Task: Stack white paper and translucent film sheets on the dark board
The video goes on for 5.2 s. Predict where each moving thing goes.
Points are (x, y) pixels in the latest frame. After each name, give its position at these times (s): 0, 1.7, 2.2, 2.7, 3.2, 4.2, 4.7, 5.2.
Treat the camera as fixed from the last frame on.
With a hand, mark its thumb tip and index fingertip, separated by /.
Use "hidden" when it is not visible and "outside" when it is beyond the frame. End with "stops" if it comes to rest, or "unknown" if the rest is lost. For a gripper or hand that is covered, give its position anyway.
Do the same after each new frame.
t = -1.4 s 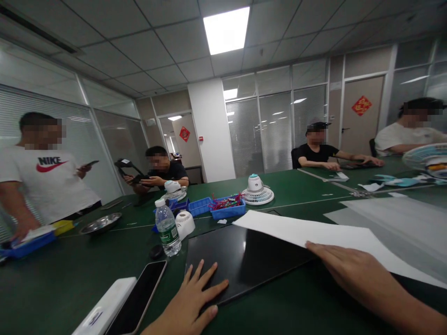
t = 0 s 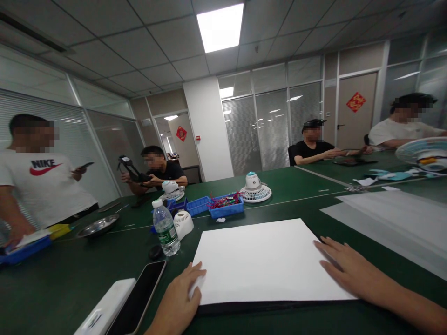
translucent film sheet: (400, 223) (410, 216) (309, 245) (301, 256) (270, 257) (264, 259) (264, 259) hidden
translucent film sheet: hidden hidden (365, 232) (365, 232) (365, 232) (388, 221) (374, 222) (258, 262)
left hand: (195, 291)/(206, 273) (223, 311)/(216, 269) (218, 313)/(214, 269) (221, 315)/(216, 266) (222, 313)/(222, 281) (216, 300)/(212, 269) (216, 303)/(211, 270) (216, 315)/(207, 270)
right hand: (321, 262)/(314, 244) (383, 231)/(384, 238) (326, 276)/(305, 269) (312, 293)/(297, 279) (318, 269)/(301, 249) (366, 240)/(374, 252) (354, 239)/(342, 229) (334, 259)/(320, 255)

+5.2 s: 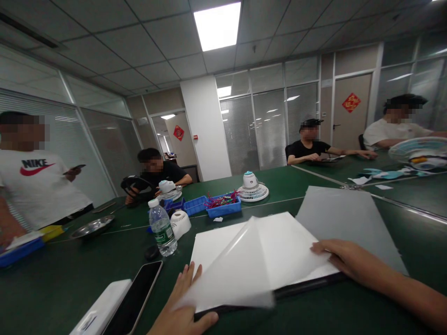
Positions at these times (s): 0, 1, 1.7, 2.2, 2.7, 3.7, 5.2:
translucent film sheet: (349, 223) (349, 223) (388, 229) (315, 228) (289, 279) (269, 257) (260, 258)
left hand: (212, 315)/(203, 269) (204, 291)/(202, 271) (203, 293)/(195, 266) (204, 292)/(195, 266) (196, 283)/(196, 265) (200, 282)/(198, 264) (210, 302)/(194, 269)
right hand: (329, 256)/(315, 252) (333, 245)/(328, 230) (340, 245)/(343, 254) (344, 245)/(324, 239) (340, 249)/(328, 239) (328, 228)/(317, 228) (330, 268)/(313, 242)

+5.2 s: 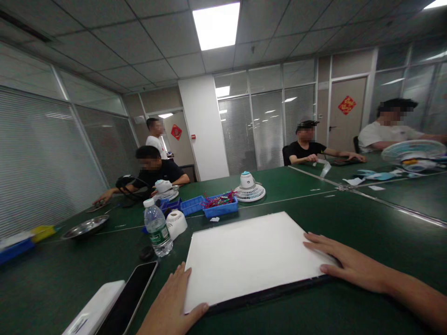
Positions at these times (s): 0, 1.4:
left hand: (204, 304)/(189, 270) (197, 318)/(182, 269)
right hand: (323, 268)/(307, 243) (272, 217)/(271, 213)

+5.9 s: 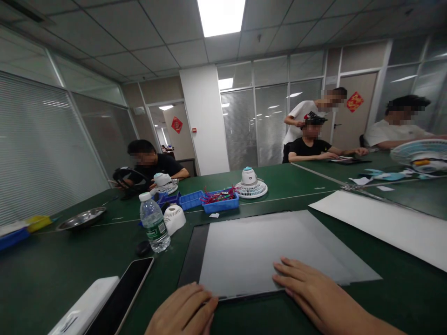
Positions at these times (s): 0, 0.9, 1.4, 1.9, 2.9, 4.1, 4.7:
translucent film sheet: hidden hidden hidden hidden (403, 230) (336, 270) (300, 258)
translucent film sheet: hidden (402, 224) (359, 235) (282, 267) (268, 264) (211, 269) (211, 269)
translucent film sheet: (276, 253) (260, 259) (260, 259) (260, 259) hidden hidden hidden
left hand: (203, 312)/(219, 298) (206, 308)/(203, 278) (206, 308)/(200, 275) (205, 306)/(202, 275) (205, 307)/(204, 271) (205, 309)/(203, 278) (206, 308)/(201, 271)
right hand: (289, 293)/(271, 280) (365, 230)/(370, 231) (334, 243)/(324, 239) (316, 259)/(306, 243) (312, 299)/(287, 273) (306, 286)/(292, 274) (315, 269)/(306, 262)

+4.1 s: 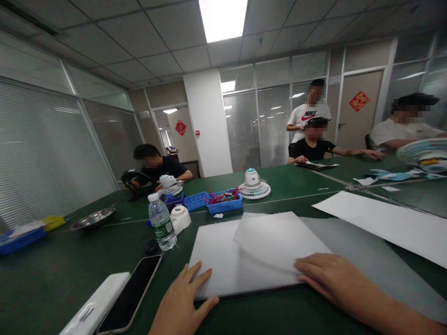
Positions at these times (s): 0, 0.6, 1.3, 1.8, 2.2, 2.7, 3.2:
white paper sheet: (393, 225) (393, 225) (393, 225) (394, 225) (304, 249) (279, 251) (265, 255)
translucent film sheet: (325, 256) (295, 246) (270, 253) (201, 260) (201, 260) (201, 260) hidden
left hand: (213, 300)/(210, 272) (213, 298)/(208, 266) (212, 298)/(208, 275) (211, 300)/(204, 279) (209, 299)/(202, 274) (209, 301)/(202, 269) (162, 270)/(154, 257)
right hand: (306, 279)/(294, 269) (315, 264)/(306, 258) (332, 241)/(325, 230) (358, 230)/(357, 233) (302, 273)/(297, 270) (308, 271)/(295, 257) (311, 302)/(287, 278)

